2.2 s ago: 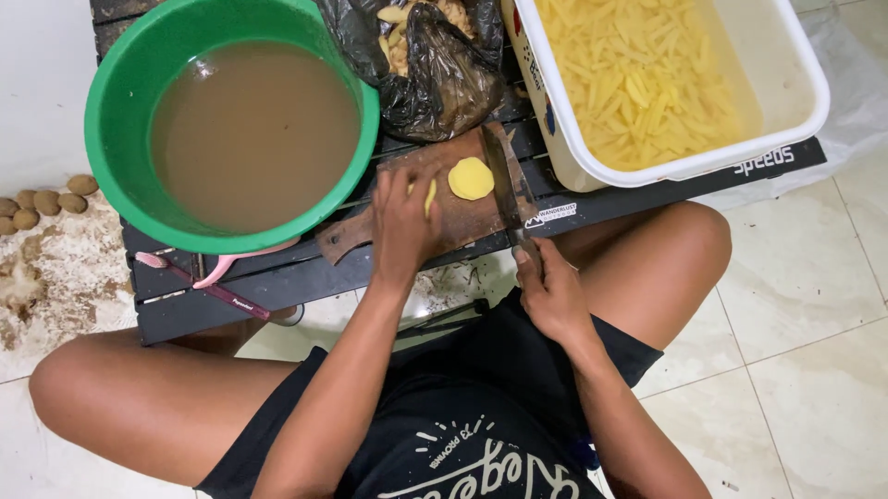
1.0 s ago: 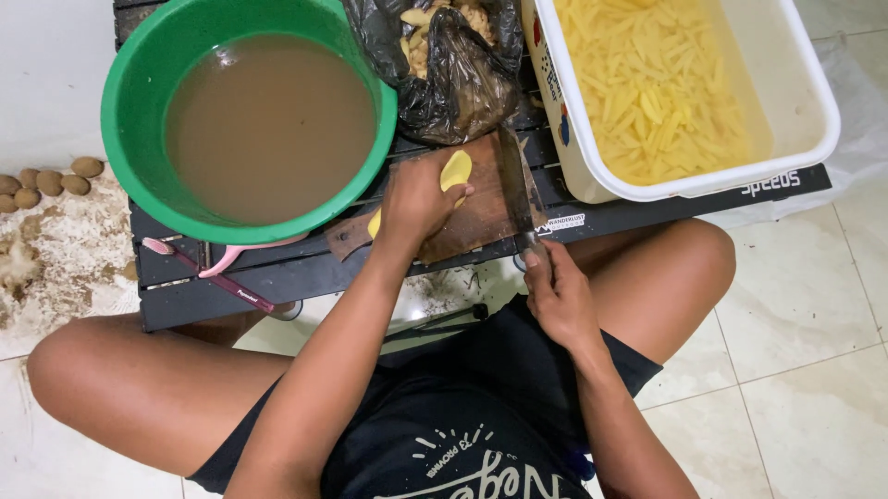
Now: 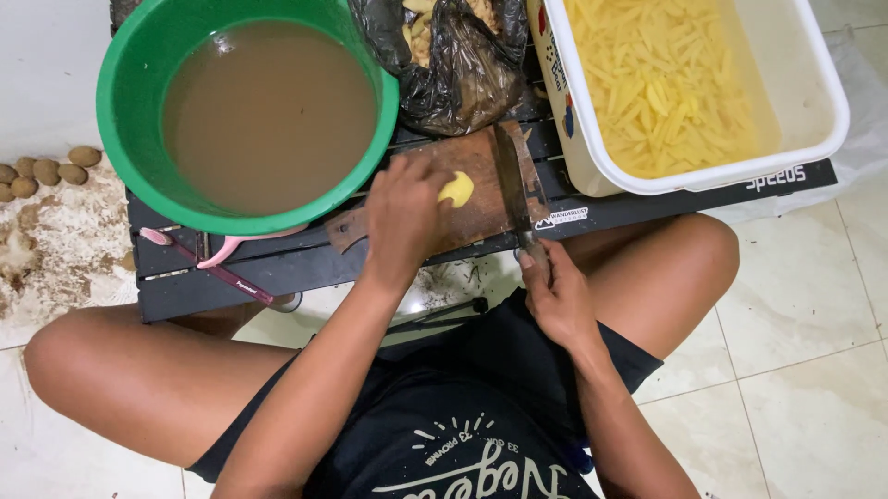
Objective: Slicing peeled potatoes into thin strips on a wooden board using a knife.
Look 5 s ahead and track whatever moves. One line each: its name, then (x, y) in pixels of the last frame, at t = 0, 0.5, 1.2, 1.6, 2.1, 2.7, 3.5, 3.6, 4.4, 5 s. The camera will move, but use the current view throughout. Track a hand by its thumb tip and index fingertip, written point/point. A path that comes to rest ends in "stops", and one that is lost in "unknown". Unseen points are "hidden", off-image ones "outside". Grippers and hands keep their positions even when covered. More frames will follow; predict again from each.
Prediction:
kitchen knife with wooden handle: (516, 204) (511, 210) (491, 217) (488, 215) (483, 211) (492, 232) (486, 222) (487, 224) (480, 212) (490, 231)
peeled potato slices, small stack: (455, 189) (473, 174) (466, 175) (467, 173) (467, 173) (473, 180) stops
left hand: (449, 202)/(451, 179) (486, 192)/(462, 164) (471, 191)/(467, 168) (470, 192)/(468, 168) (468, 194)/(466, 169) (471, 191)/(467, 168) (465, 190)/(463, 169) (465, 191)/(462, 168) (466, 188)/(462, 168) (461, 181)/(464, 175)
right hand: (529, 257)/(526, 249) (517, 264)/(528, 250) (497, 270)/(512, 238) (490, 272)/(510, 239) (485, 266)/(507, 237) (495, 292)/(515, 261) (490, 278)/(508, 246) (493, 280)/(508, 247) (483, 264)/(505, 235) (493, 284)/(508, 252)

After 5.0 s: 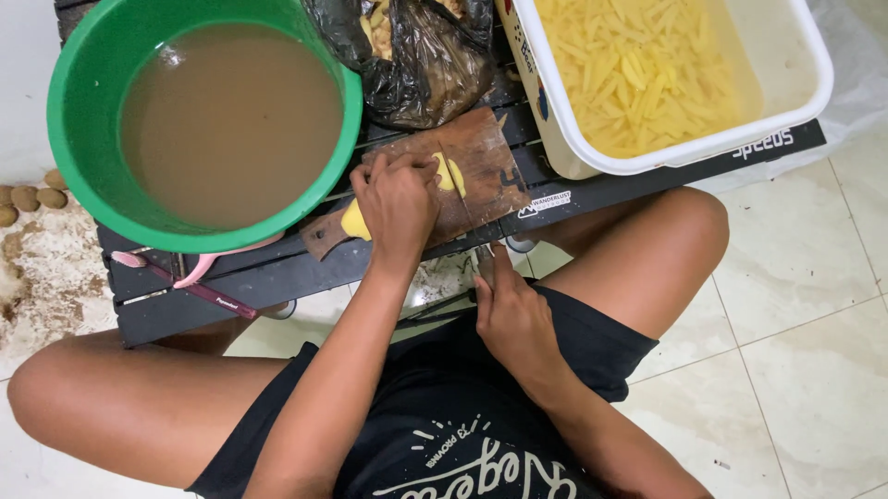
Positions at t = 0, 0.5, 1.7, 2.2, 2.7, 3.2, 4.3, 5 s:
kitchen knife with wooden handle: (470, 225) (464, 226) (469, 234) (466, 230) (463, 230) (461, 228) (476, 244) (479, 218)
left hand: (438, 176)/(441, 169) (437, 178)/(440, 173) (441, 176)/(431, 171) (439, 174)/(435, 171) (432, 178)/(432, 172) (428, 178)/(426, 175) (437, 179)/(433, 172) (460, 211)/(473, 188)
right hand: (477, 279)/(491, 245) (473, 284)/(489, 248) (476, 290)/(494, 257) (474, 285)/(487, 254) (473, 285)/(487, 251) (471, 284)/(486, 247) (489, 302)/(503, 266) (496, 273)/(508, 232)

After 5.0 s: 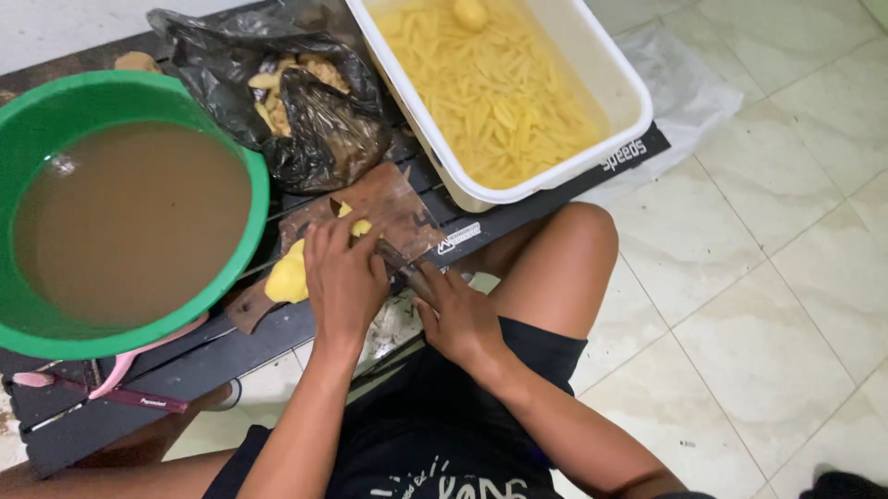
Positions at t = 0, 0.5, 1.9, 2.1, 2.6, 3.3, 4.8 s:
kitchen knife with wooden handle: (393, 256) (380, 251) (384, 236) (392, 236) (392, 228) (417, 223) (462, 202)
peeled potato slices, small stack: (354, 222) (292, 236) (292, 236) (292, 236) (285, 234) (302, 217) (334, 190)
left hand: (372, 253)/(380, 230) (350, 278)/(349, 258) (375, 298)/(380, 279) (369, 294)/(373, 271) (351, 266)/(354, 240) (341, 241)/(339, 209) (353, 209)/(362, 201)
right hand: (419, 304)/(422, 264) (411, 285)/(405, 244) (421, 270)/(420, 238) (433, 267)/(426, 241) (434, 249)/(424, 236) (446, 258)/(450, 226) (501, 213)/(489, 213)

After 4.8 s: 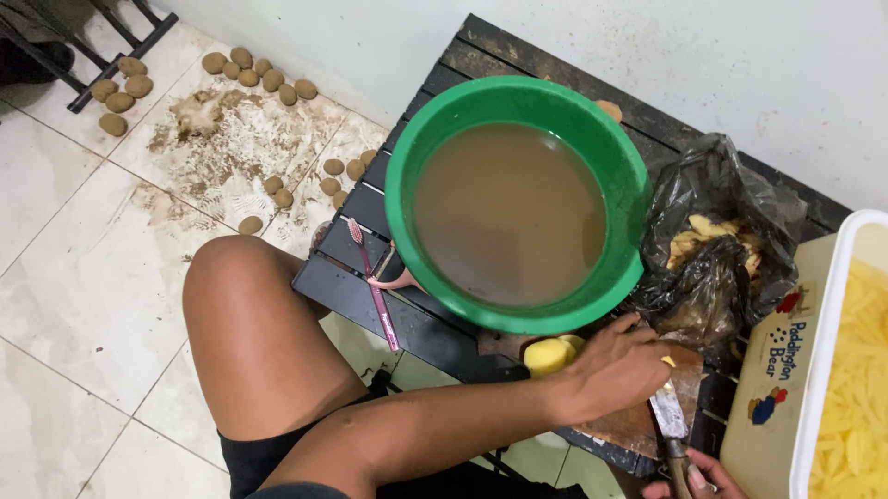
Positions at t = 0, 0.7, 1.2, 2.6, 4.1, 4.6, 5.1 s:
kitchen knife with wooden handle: (669, 419) (674, 431) (683, 433) (718, 482) (704, 472) (702, 468) (705, 475)
peeled potato slices, small stack: (667, 362) (672, 352) (679, 349) (690, 378) (670, 391) (684, 395) (687, 394)
left hand: (648, 376)/(658, 376) (660, 375)/(667, 372) (657, 378)/(654, 375) (652, 375)/(666, 376) (645, 383)/(680, 377) (664, 386)/(678, 383) (646, 403)/(655, 394)
right hand: (698, 475)/(680, 455) (699, 491)/(680, 462) (708, 496)/(696, 466) outside outside stops

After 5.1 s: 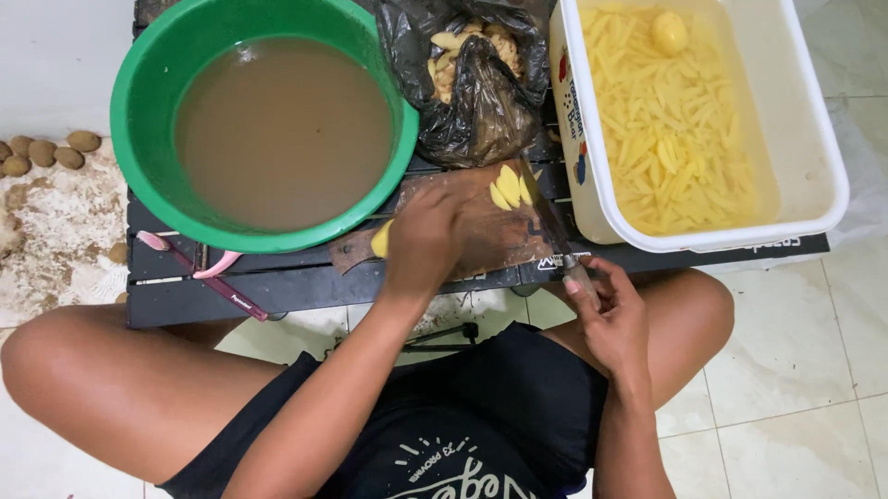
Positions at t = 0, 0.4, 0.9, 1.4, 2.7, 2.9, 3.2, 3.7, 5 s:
kitchen knife with wooden handle: (558, 238) (552, 235) (508, 248) (500, 262) (501, 258) (487, 254) (486, 255) (484, 256) (512, 315)
peeled potato slices, small stack: (423, 222) (430, 228) (459, 214) (468, 207) stops
pile of round potato slices: (383, 240) (405, 221) (384, 240) stops
left hand: (468, 215)/(470, 203) (436, 256)/(423, 207) (465, 238)/(443, 199) (471, 228)/(462, 206) (473, 233)/(468, 209) (473, 230)/(468, 210) (467, 228)/(462, 212) (466, 229)/(462, 215) (461, 228)/(457, 206)
right hand: (571, 286)/(584, 263) (561, 288)/(579, 262) (520, 299)/(533, 273) (504, 304)/(519, 275) (499, 301)/(514, 269) (490, 305)/(502, 271) (490, 309)/(500, 280) (491, 313)/(502, 274) (530, 386)/(541, 340)

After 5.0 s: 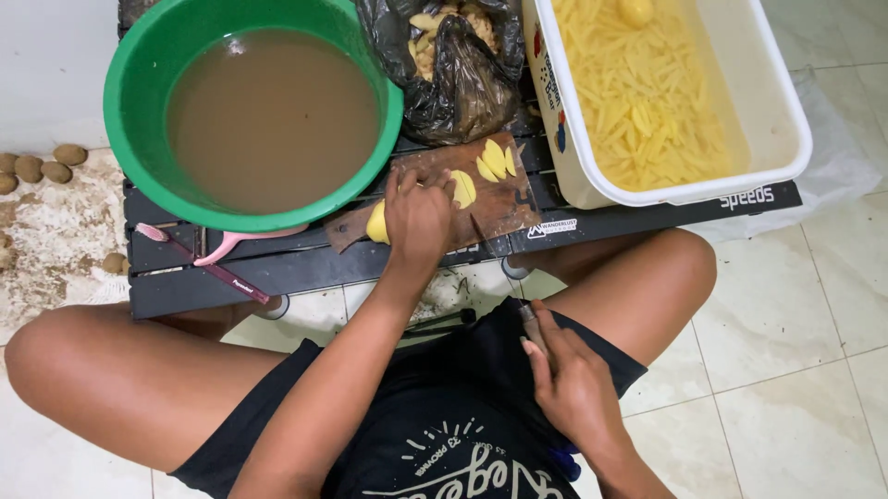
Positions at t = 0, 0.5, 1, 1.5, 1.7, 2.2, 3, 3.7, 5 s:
kitchen knife with wooden handle: (508, 279) (479, 240) (477, 237) (474, 238) (480, 250) (514, 275) (474, 241) stops
left hand: (454, 205)/(448, 184) (457, 207)/(449, 185) (458, 200)/(447, 178) (453, 205)/(448, 183) (454, 207)/(449, 184) (452, 209)/(443, 187) (458, 198)/(446, 168) (451, 195)/(444, 174) (445, 187)/(428, 178)
right hand: (530, 344)/(537, 301) (490, 293)/(499, 255) (489, 291)/(497, 252) (486, 292)/(496, 253) (493, 309)/(501, 265) (531, 341)/(538, 299) (486, 294)/(493, 254) (482, 298)/(490, 260) (481, 300)/(489, 261)

